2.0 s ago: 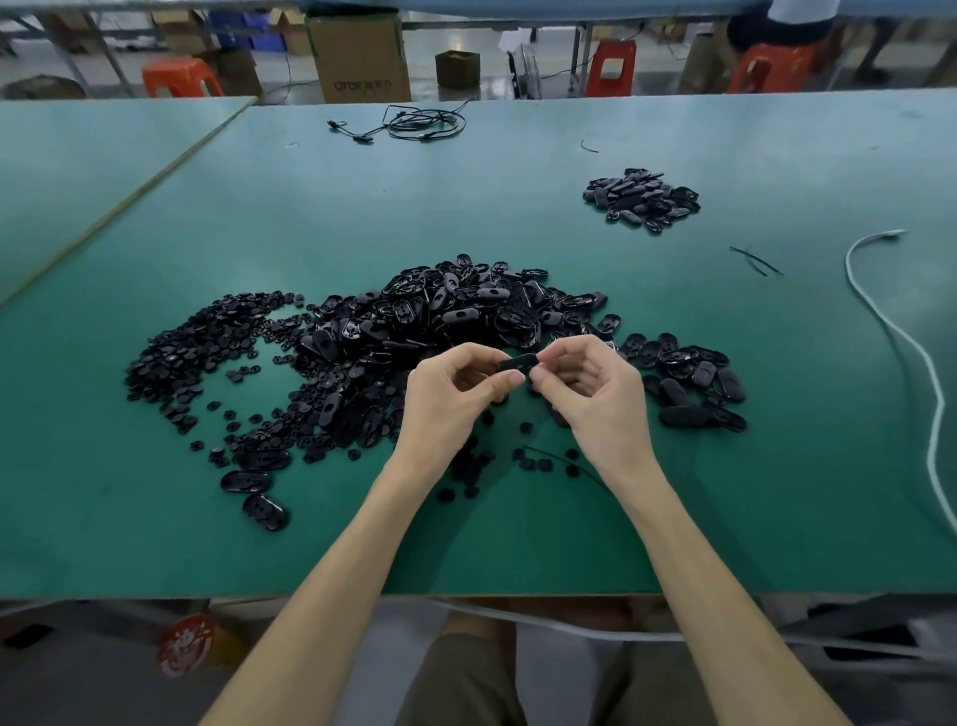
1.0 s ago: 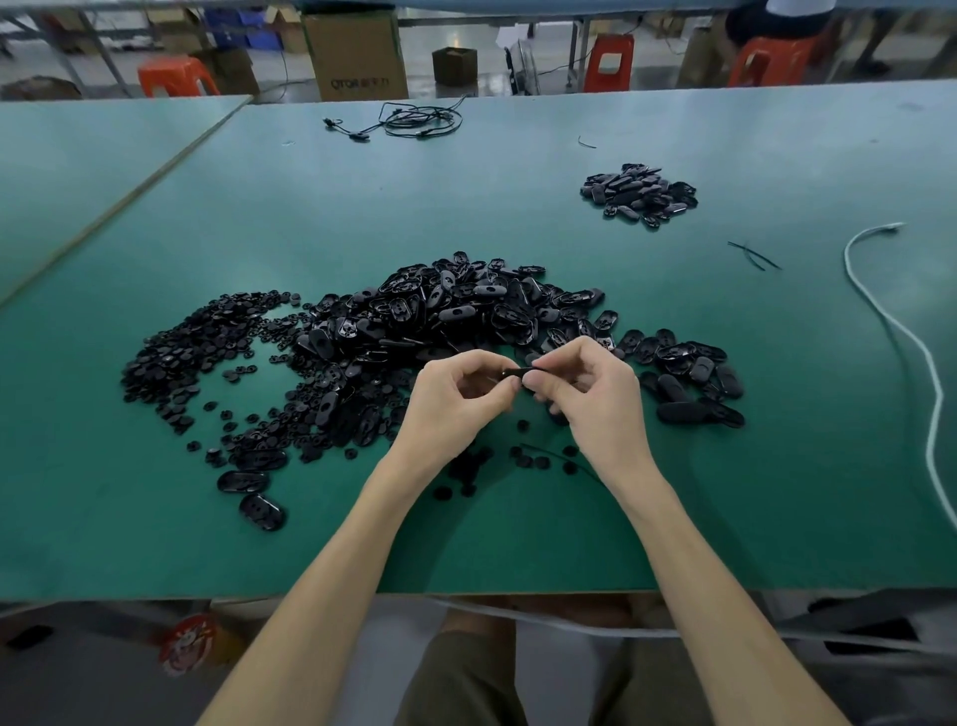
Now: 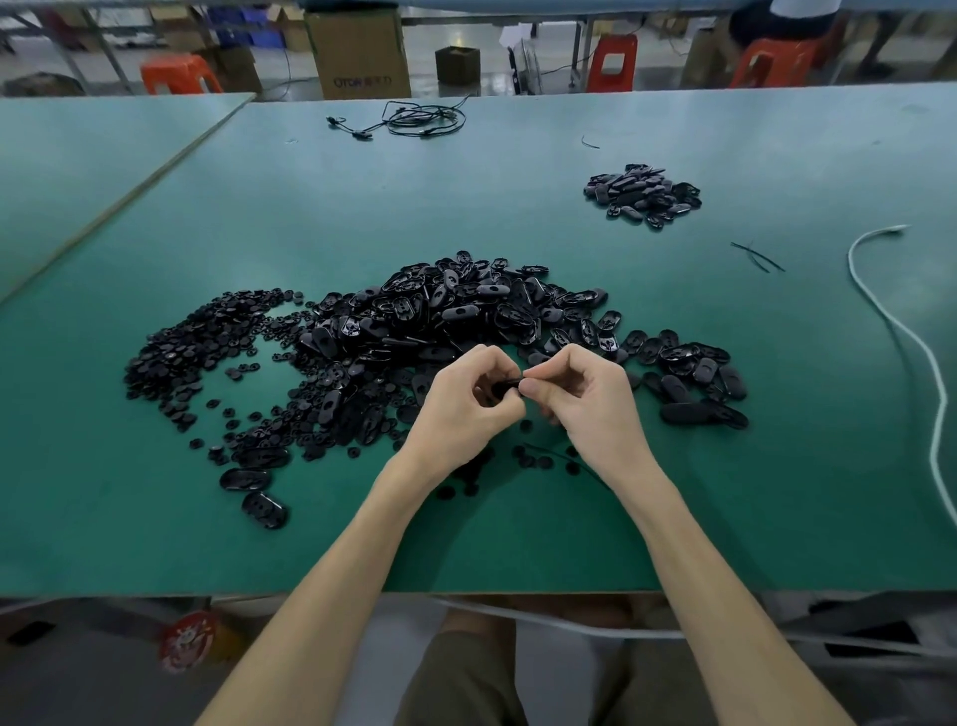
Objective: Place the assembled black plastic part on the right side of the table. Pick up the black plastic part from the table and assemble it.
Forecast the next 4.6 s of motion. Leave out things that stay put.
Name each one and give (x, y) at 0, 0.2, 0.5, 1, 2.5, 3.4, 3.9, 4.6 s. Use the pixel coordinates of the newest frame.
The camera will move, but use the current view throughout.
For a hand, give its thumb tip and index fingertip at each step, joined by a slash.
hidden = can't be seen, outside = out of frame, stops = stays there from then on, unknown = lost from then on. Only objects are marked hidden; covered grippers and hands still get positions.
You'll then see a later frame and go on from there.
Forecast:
black oval plastic shell: (507, 386) (503, 386) (521, 373) (535, 361) hidden hidden hidden hidden
black oval plastic shell: hidden hidden hidden hidden (459, 343) (471, 347) (492, 351) (505, 348)
left hand: (514, 396)/(517, 392) (509, 395)/(510, 392) (518, 383)/(520, 379) (506, 363)/(509, 355) (463, 345)/(464, 334) (468, 351)/(479, 333) (486, 355)/(489, 342) (487, 358)/(496, 339)
right hand: (520, 388)/(531, 383) (518, 386)/(531, 383) (534, 374)/(535, 368) (562, 359)/(549, 343) (473, 436)/(482, 418) (481, 428)/(501, 421) (507, 385)/(524, 394) (540, 374)/(532, 352)

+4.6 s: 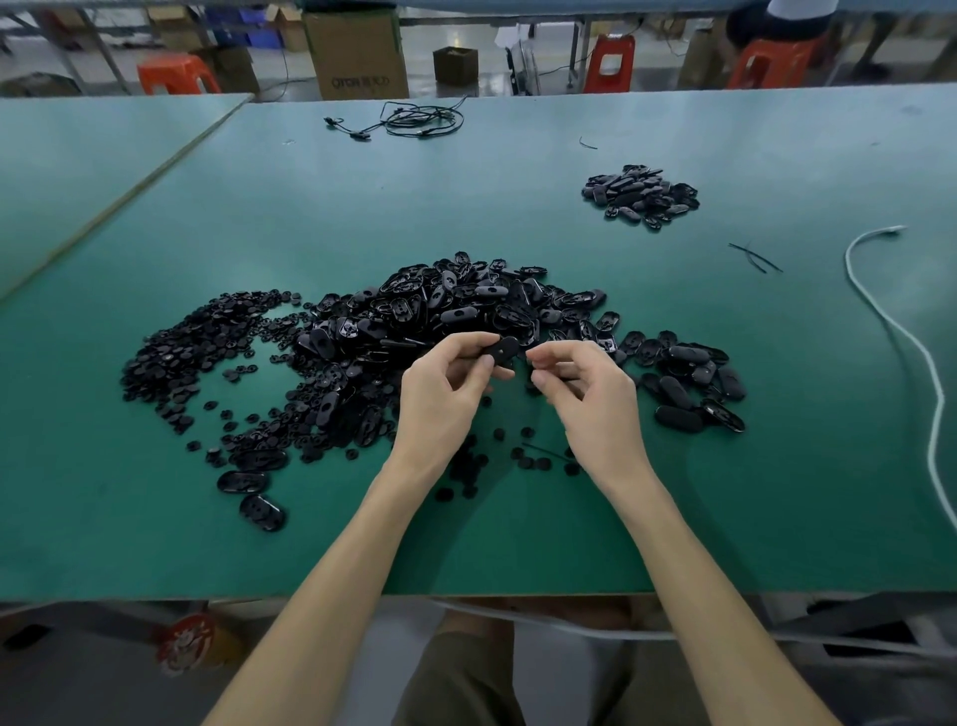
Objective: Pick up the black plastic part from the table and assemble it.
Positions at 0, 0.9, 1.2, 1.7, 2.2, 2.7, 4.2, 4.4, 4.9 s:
black oval plastic shell: (502, 350) (513, 358) (516, 360) (520, 368) (520, 370) (529, 371) (512, 374) (506, 379) (514, 372)
left hand: (484, 361)/(494, 341) (499, 370)/(502, 353) (502, 372)/(505, 353) (510, 380)/(517, 361) (513, 383)/(518, 366) (507, 379)/(521, 365) (512, 384)/(518, 371) stops
right hand: (537, 376)/(530, 355) (537, 370)/(538, 358) (536, 374)/(537, 361) (535, 375)/(532, 371) (527, 380)/(536, 374) (522, 379)/(541, 371) (525, 380)/(526, 372) (521, 385)/(523, 380) (525, 379)/(526, 365)

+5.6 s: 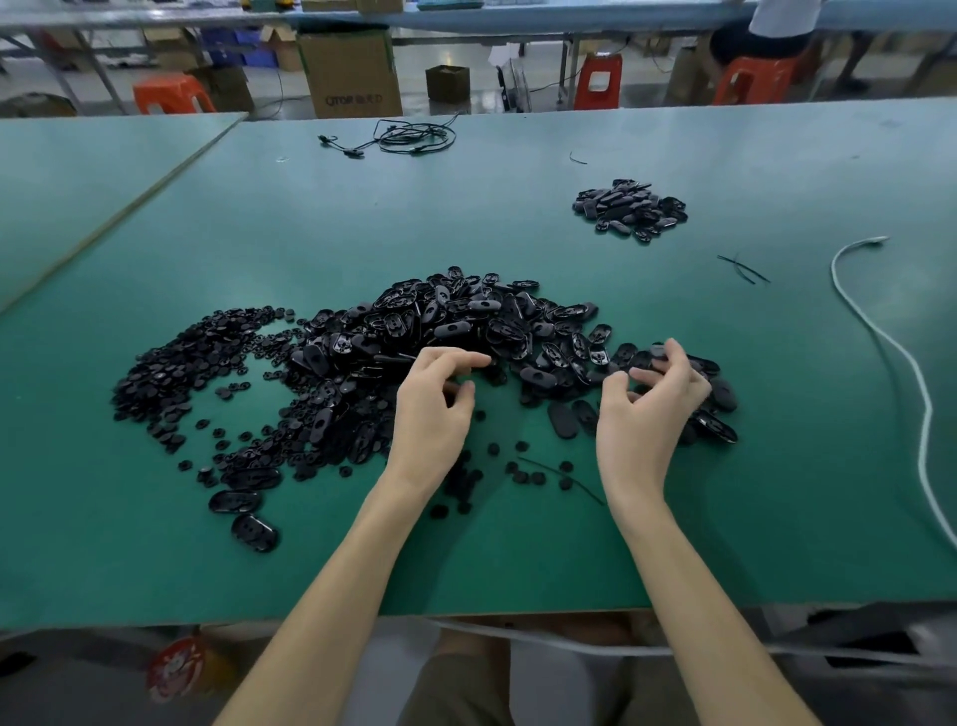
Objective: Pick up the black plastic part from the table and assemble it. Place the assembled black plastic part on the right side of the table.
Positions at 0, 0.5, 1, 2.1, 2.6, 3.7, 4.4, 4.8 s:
black oval plastic shell: hidden (540, 379) (540, 382) (473, 356) (492, 366) (512, 380) (516, 384) (521, 385)
left hand: (466, 385)/(489, 361) (491, 397)/(499, 375) (484, 388)/(501, 377) (458, 355)/(466, 341) (474, 368)/(486, 353) (510, 394)/(511, 371) (509, 395)/(517, 376) (511, 395)/(522, 380)
right hand: (624, 373)/(664, 341) (541, 383)/(546, 350) (543, 391)/(543, 372) (485, 425)/(484, 414) (522, 391)/(514, 382) (524, 391)/(517, 383) (524, 392)/(524, 384) (519, 394)/(526, 387)

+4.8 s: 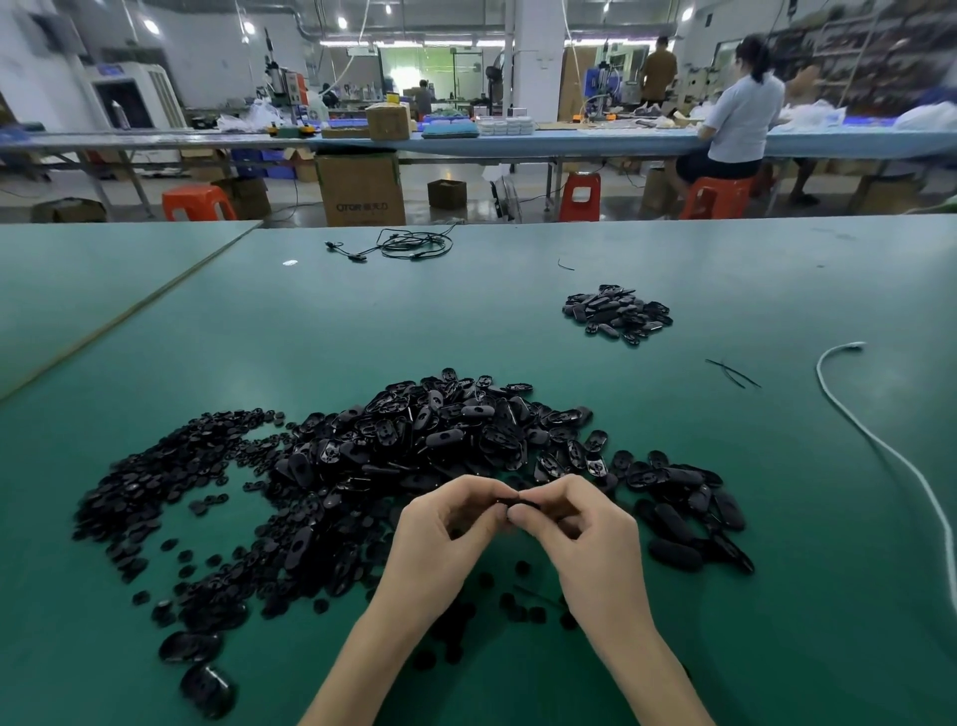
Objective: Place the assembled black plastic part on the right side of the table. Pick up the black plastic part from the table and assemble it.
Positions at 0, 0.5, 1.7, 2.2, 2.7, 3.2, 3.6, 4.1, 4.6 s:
black oval plastic shell: (513, 501) (504, 500) (500, 498) (646, 478) hidden hidden hidden hidden hidden
black oval plastic shell: hidden hidden hidden hidden (499, 501) (435, 460) (495, 490) (500, 493) (506, 493)
left hand: (502, 511)/(514, 496) (505, 513)/(507, 493) (497, 505)/(496, 490) (503, 515)/(525, 468) (478, 503)/(497, 490) (435, 466)/(439, 459) (477, 498)/(489, 470) (483, 503)/(495, 483) (494, 505)/(496, 484)
right hand: (511, 511)/(517, 504) (517, 510)/(509, 496) (524, 509)/(503, 511) (613, 499)/(663, 454) (517, 512)/(510, 491) (462, 585)/(482, 573) (521, 502)/(514, 486) (516, 505)/(517, 493) (523, 503)/(524, 494)

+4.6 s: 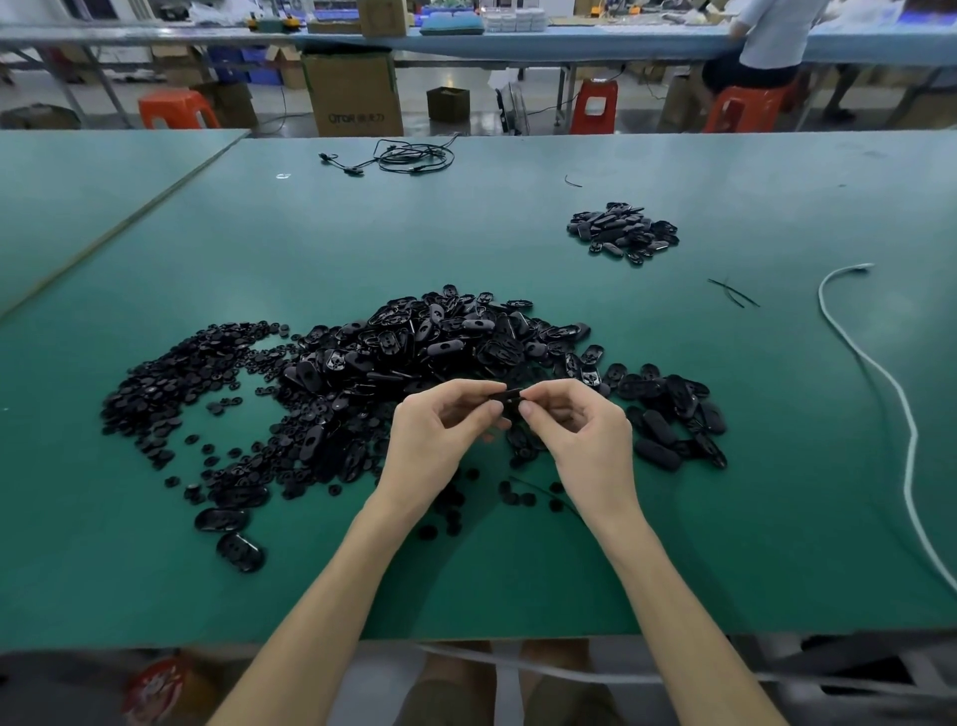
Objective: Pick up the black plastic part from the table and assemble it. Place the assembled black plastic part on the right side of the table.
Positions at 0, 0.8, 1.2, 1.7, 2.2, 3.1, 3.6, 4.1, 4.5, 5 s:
black oval plastic shell: (508, 398) (508, 404) (496, 396) (502, 406) (494, 412) (623, 375) hidden hidden hidden hidden
black oval plastic shell: hidden hidden hidden hidden hidden hidden hidden (507, 438) (489, 398) (476, 396)
left hand: (496, 409)/(499, 390) (504, 419)/(504, 396) (491, 410)/(493, 393) (502, 418)/(504, 402) (490, 423)/(499, 411) (522, 439)/(530, 420) (519, 440)/(525, 428) (523, 440)/(508, 428) (480, 396)/(481, 390) (469, 394)/(485, 381)
right hand: (523, 407)/(525, 398) (519, 412)/(516, 405) (513, 416)/(496, 398) (520, 412)/(514, 400) (512, 420)/(508, 412) (612, 389)/(626, 360) (622, 405)/(667, 379) (581, 399)/(571, 371) (502, 424)/(505, 411) (463, 480)/(470, 454)

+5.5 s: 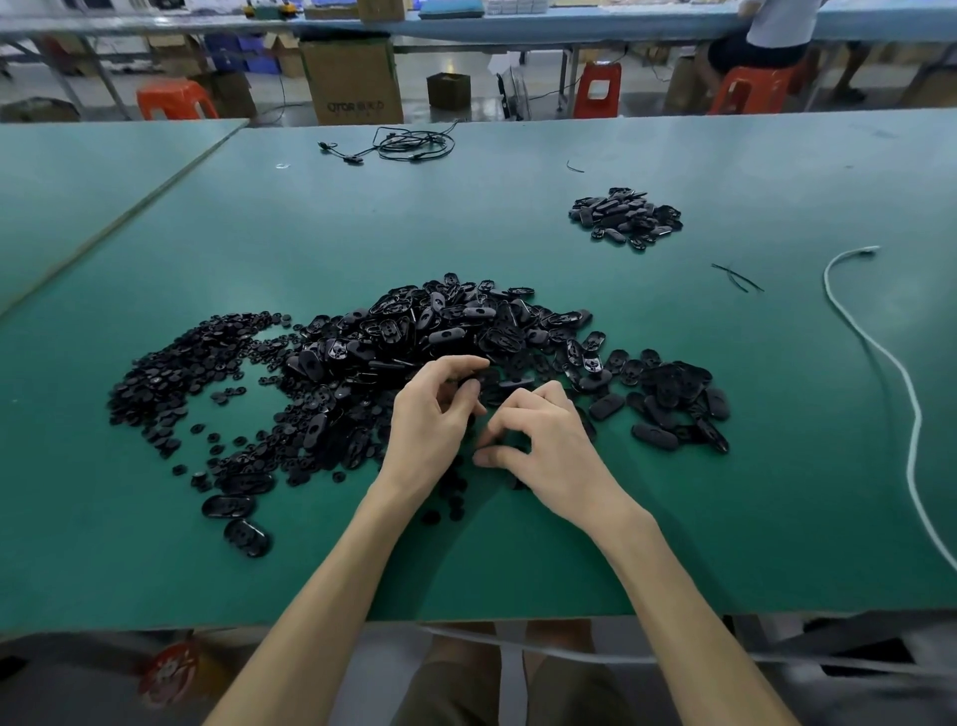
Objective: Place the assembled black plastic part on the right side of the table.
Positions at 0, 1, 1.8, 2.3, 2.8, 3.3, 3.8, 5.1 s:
black oval plastic shell: (476, 388) (499, 395) (493, 395) (494, 391) (505, 390) (505, 395) (507, 394) (513, 390)
left hand: (469, 386)/(483, 366) (463, 390)/(496, 375) (467, 395)/(496, 372) (471, 393)/(482, 377) (489, 398)/(495, 380) (500, 408)/(503, 386) (504, 407)/(501, 384) (499, 396)/(501, 375)
right hand: (474, 456)/(482, 450) (540, 384)/(526, 379) (525, 397)/(513, 381) (515, 401)/(512, 387) (516, 402)/(520, 387) (519, 402)/(516, 395) (519, 401)/(518, 397) (518, 393)/(512, 378)

